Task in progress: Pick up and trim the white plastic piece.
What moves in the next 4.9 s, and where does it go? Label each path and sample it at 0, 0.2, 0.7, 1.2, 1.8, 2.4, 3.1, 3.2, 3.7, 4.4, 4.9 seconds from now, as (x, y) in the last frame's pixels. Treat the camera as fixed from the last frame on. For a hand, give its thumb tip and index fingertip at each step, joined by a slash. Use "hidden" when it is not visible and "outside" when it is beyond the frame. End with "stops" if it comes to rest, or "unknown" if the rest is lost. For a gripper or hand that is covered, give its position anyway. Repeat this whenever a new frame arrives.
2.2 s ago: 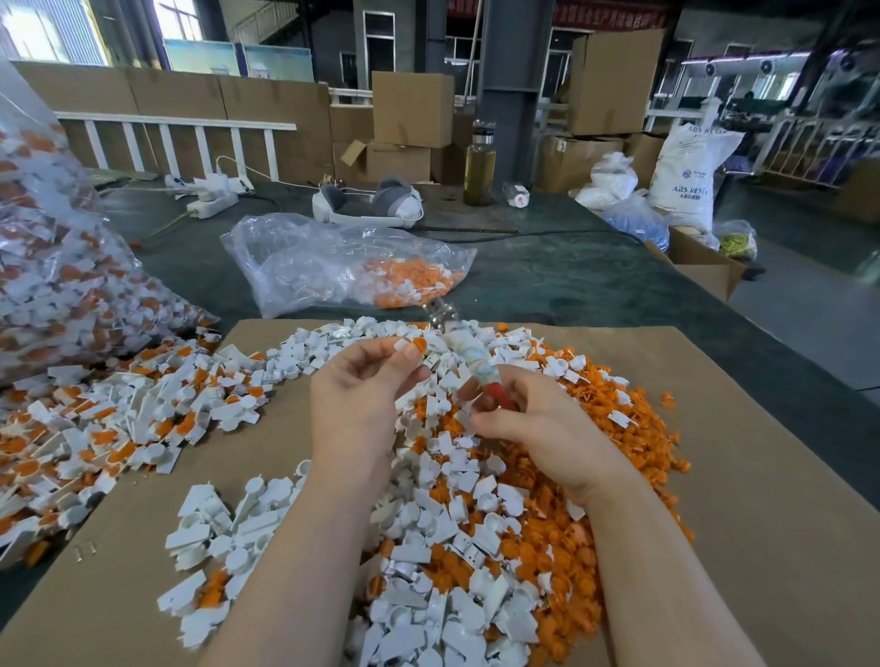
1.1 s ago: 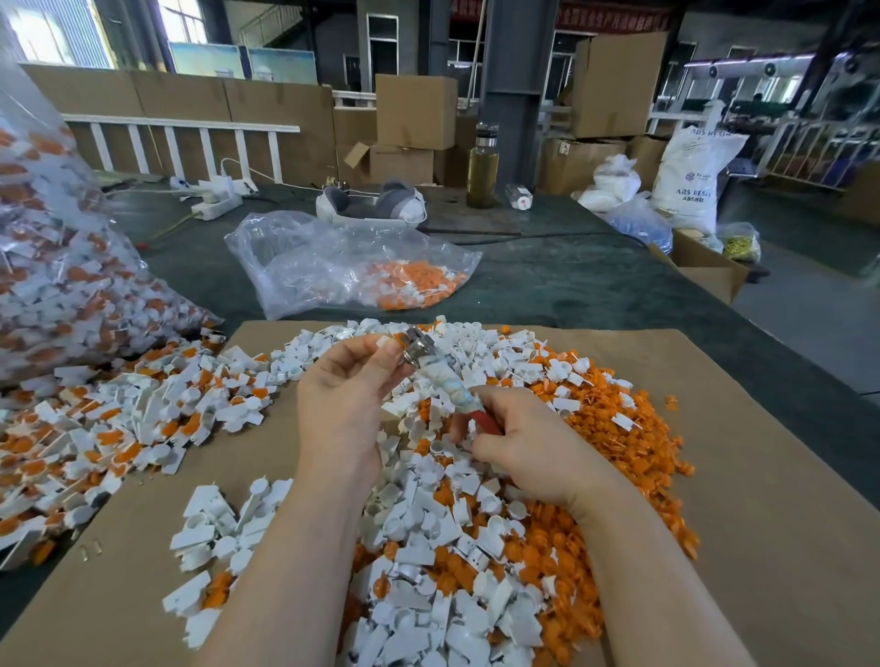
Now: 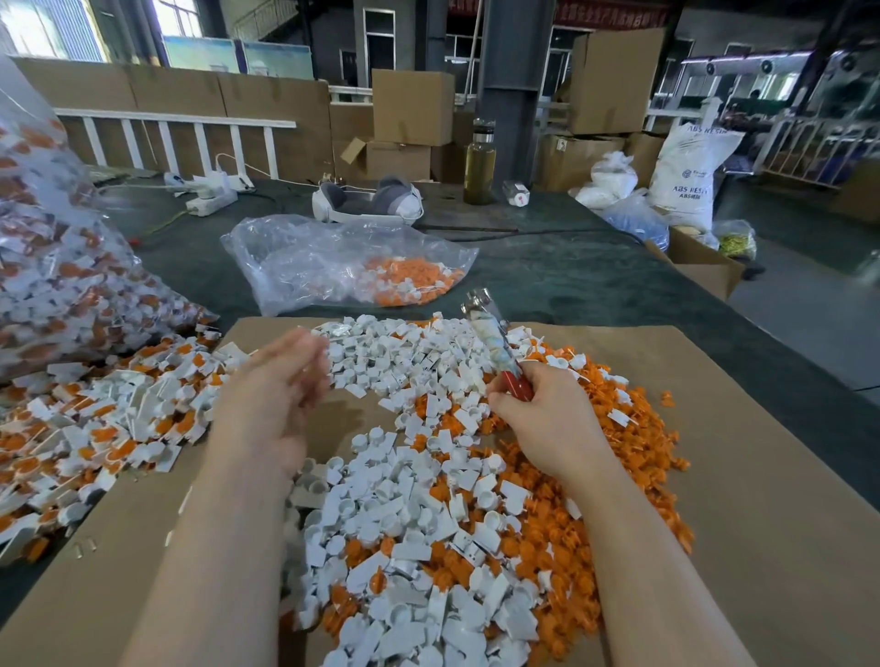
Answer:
red-handled pliers wrapped in tape: (495, 342) (495, 344) (460, 402) (463, 403) (490, 345) (505, 320) (495, 318) (494, 318) (487, 317) (471, 325) (482, 344)
small white plastic piece: hidden hidden hidden hidden hidden (442, 373) (444, 360) (447, 359) (451, 358) (449, 361) (415, 347)
small orange plastic cap: hidden hidden hidden hidden hidden (473, 371) (466, 357) (465, 358) (466, 355) (460, 360) (427, 344)
left hand: (313, 334)/(307, 324) (426, 413)/(442, 410) (442, 431)/(451, 410) (453, 435)/(450, 418) (463, 422)/(442, 414) (459, 381)/(448, 371) (454, 369)/(448, 366) (458, 370)/(450, 366) (461, 367)/(453, 365) (456, 358)/(450, 364) (419, 343)/(419, 348)
right hand: (490, 385)/(490, 397) (493, 383)/(495, 400) (461, 441)/(487, 439) (473, 436)/(488, 440) (486, 382)/(492, 404) (478, 361)/(482, 368) (469, 355)/(482, 358) (470, 355)/(483, 358) (467, 359)/(481, 353) (461, 367)/(466, 352) (475, 411)/(472, 399)

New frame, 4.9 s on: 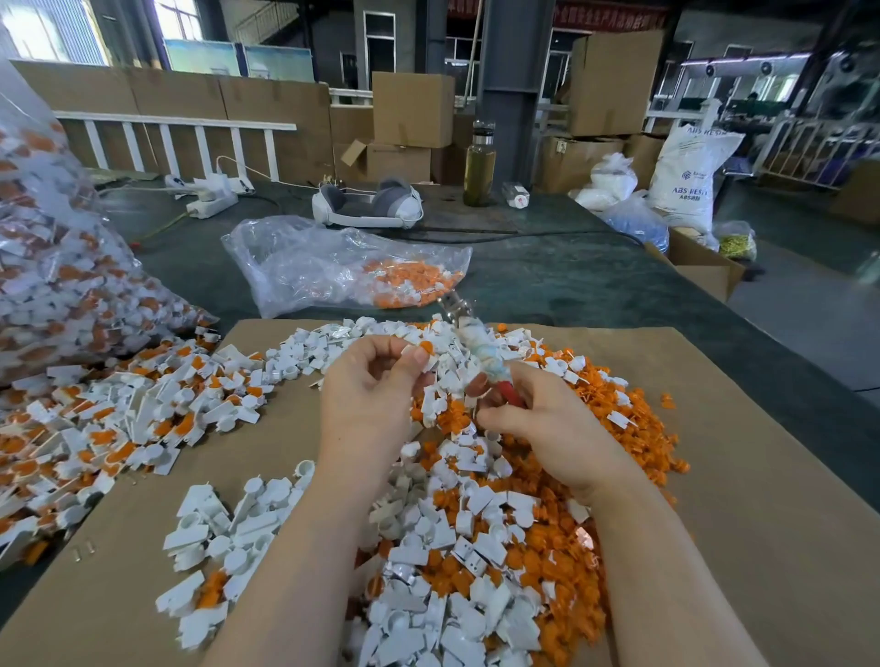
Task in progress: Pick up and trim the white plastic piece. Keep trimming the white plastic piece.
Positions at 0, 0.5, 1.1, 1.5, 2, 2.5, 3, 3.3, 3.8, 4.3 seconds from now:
red-handled pliers wrapped in tape: (480, 347) (469, 351) (464, 332) (460, 337) (459, 375) (452, 377) (473, 360) (511, 353) (492, 384) (475, 393)
small white plastic piece: (413, 349) (416, 356) (444, 372) (444, 372) (400, 346) (393, 341) (301, 352) (211, 368) hidden hidden
small orange plastic cap: (425, 347) (427, 355) (454, 375) (454, 377) (411, 344) (404, 340) (290, 345) hidden hidden hidden
left hand: (417, 345)/(417, 350) (422, 352)/(417, 357) (446, 370)/(445, 377) (449, 370)/(446, 378) (402, 345)/(406, 349) (396, 344)/(400, 346) (298, 348)/(305, 349) (214, 375)/(219, 365) (242, 348)/(254, 343) (411, 413)/(384, 421)
right hand: (473, 413)/(470, 401) (460, 404)/(472, 409) (456, 375)/(463, 353) (454, 381)/(461, 363) (457, 434)/(460, 413) (472, 444)/(457, 436) (472, 401)/(480, 409) (509, 385)/(524, 408) (507, 414)/(519, 415) (498, 416)/(511, 422)

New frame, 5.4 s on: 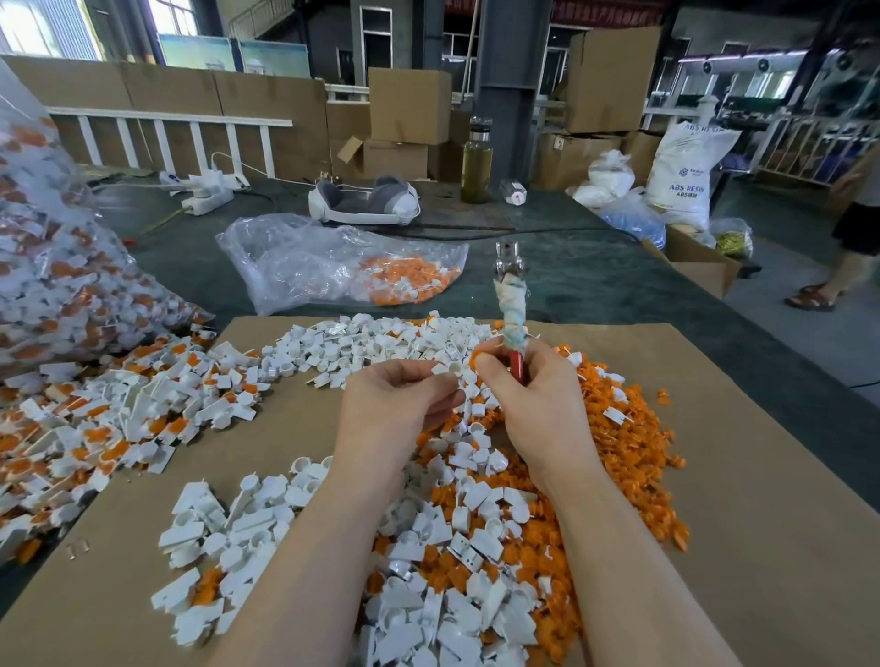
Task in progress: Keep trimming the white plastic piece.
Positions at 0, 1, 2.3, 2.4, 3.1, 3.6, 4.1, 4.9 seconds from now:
red-handled pliers wrapped in tape: (513, 311) (482, 320) (467, 368) (462, 373) (452, 373) (507, 359) (479, 374) (482, 356)
small white plastic piece: (441, 369) (450, 360) (404, 342) (403, 342) (389, 341) (219, 349) hidden hidden
small orange plastic cap: (476, 359) (465, 360) (417, 338) (416, 338) (401, 339) hidden hidden hidden
left hand: (455, 376)/(447, 375) (457, 362)/(454, 360) (411, 345)/(409, 343) (412, 345)/(410, 343) (396, 347)/(394, 342) (213, 370)/(213, 354) (380, 370)/(382, 361) (398, 382)/(403, 375)
right hand: (477, 347)/(477, 352) (463, 361)/(477, 355) (462, 436)/(464, 412) (458, 438)/(461, 412) (463, 430)/(455, 426) (512, 388)/(521, 408) (484, 398)/(502, 396) (480, 382)/(490, 397)

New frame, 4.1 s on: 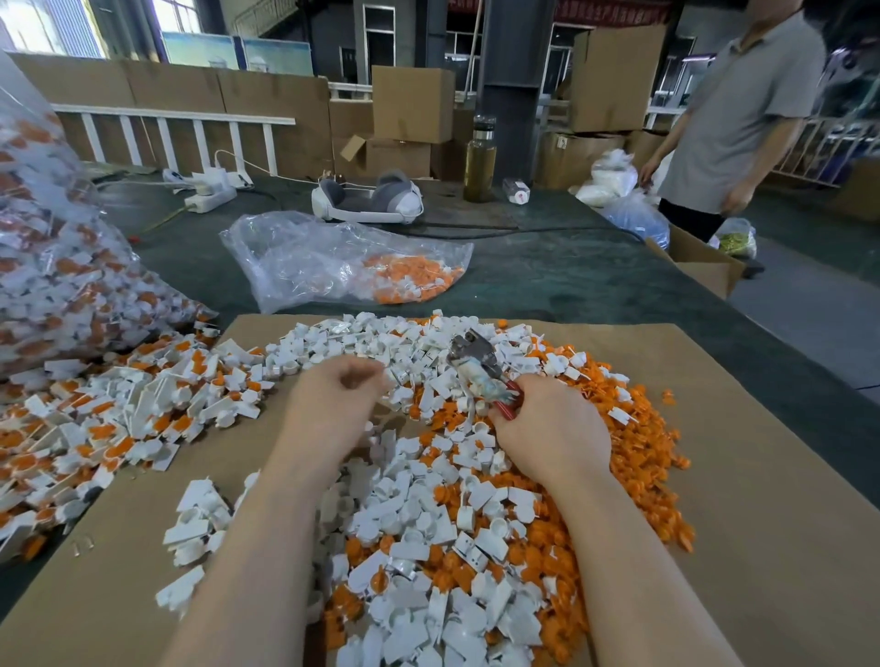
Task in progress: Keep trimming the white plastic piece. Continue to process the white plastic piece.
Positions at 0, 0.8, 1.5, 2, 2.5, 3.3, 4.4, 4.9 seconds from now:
red-handled pliers wrapped in tape: (483, 374) (486, 355) (500, 329) (494, 317) (486, 320) (470, 328) (463, 374) (455, 376)
small white plastic piece: hidden hidden (423, 360) (440, 364) (449, 357) (448, 364) (405, 339) (399, 342)
small orange plastic cap: hidden hidden (486, 370) (464, 363) (464, 359) (460, 366) (417, 337) (411, 340)
left hand: (384, 369)/(386, 360) (402, 382)/(406, 374) (433, 368)/(429, 356) (453, 372)/(441, 373) (460, 370)/(452, 367) (456, 366)/(453, 368) (412, 343)/(412, 345) (407, 347)/(407, 347)
right hand: (488, 398)/(506, 396) (484, 381)/(494, 397) (479, 368)/(482, 369) (465, 360)/(475, 362) (463, 357)/(480, 357) (463, 371)/(467, 363) (459, 434)/(461, 417) (475, 432)/(457, 432)

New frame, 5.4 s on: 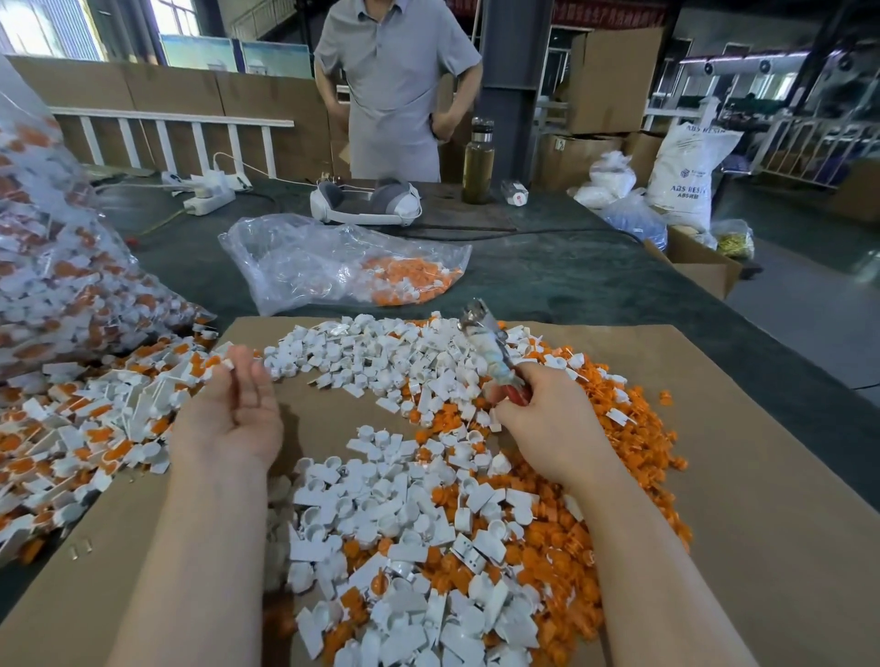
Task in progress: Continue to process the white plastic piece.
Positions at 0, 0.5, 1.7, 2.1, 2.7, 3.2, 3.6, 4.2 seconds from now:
red-handled pliers wrapped in tape: (494, 352) (476, 384) (489, 336) (487, 326) (486, 321) (482, 323) (478, 324) (476, 351)
small white plastic piece: hidden hidden (422, 383) (428, 369) (449, 361) (458, 368) (454, 364) (412, 345)
small orange plastic cap: hidden hidden (470, 380) (464, 371) (462, 362) (469, 364) (465, 362) (425, 343)
left hand: (224, 363)/(230, 353) (256, 336)/(264, 333) (423, 373)/(427, 369) (422, 363)/(416, 358) (454, 360)/(448, 358) (461, 372)/(468, 364) (461, 363)/(455, 365) (420, 347)/(415, 344)
right hand: (495, 395)/(491, 400) (488, 410)/(501, 425) (465, 381)/(478, 371) (465, 369)/(475, 363) (463, 362)/(478, 354) (465, 366)/(474, 356) (465, 373)/(465, 362) (469, 415)/(470, 402)

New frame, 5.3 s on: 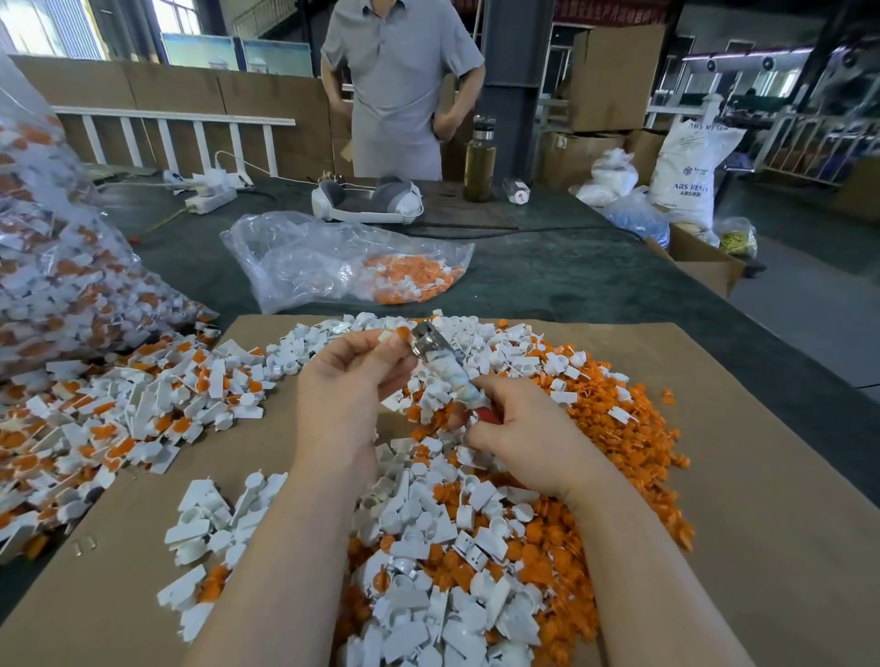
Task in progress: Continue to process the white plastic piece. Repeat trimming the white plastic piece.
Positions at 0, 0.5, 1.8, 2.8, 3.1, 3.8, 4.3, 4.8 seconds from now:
red-handled pliers wrapped in tape: (452, 371) (498, 358) (438, 379) (414, 397) (419, 398) (484, 319) stops
small white plastic piece: (390, 336) (227, 348) hidden hidden hidden hidden hidden hidden
small white plastic piece: hidden hidden (364, 368) (350, 373) (358, 367) (415, 365) (435, 357) (442, 355)
left hand: (394, 341)/(391, 335) (221, 359)/(226, 349) (363, 347)/(375, 361) (356, 367)/(361, 359) (367, 362)/(367, 354) (426, 373)/(415, 365) (448, 367)/(435, 363) (454, 364)/(445, 358)
right hand: (467, 427)/(451, 425) (499, 390)/(511, 411) (439, 403)/(458, 409) (428, 420)/(436, 415) (435, 424)/(444, 409) (456, 358)/(462, 363) (457, 352)/(468, 356) (457, 352)/(470, 353)

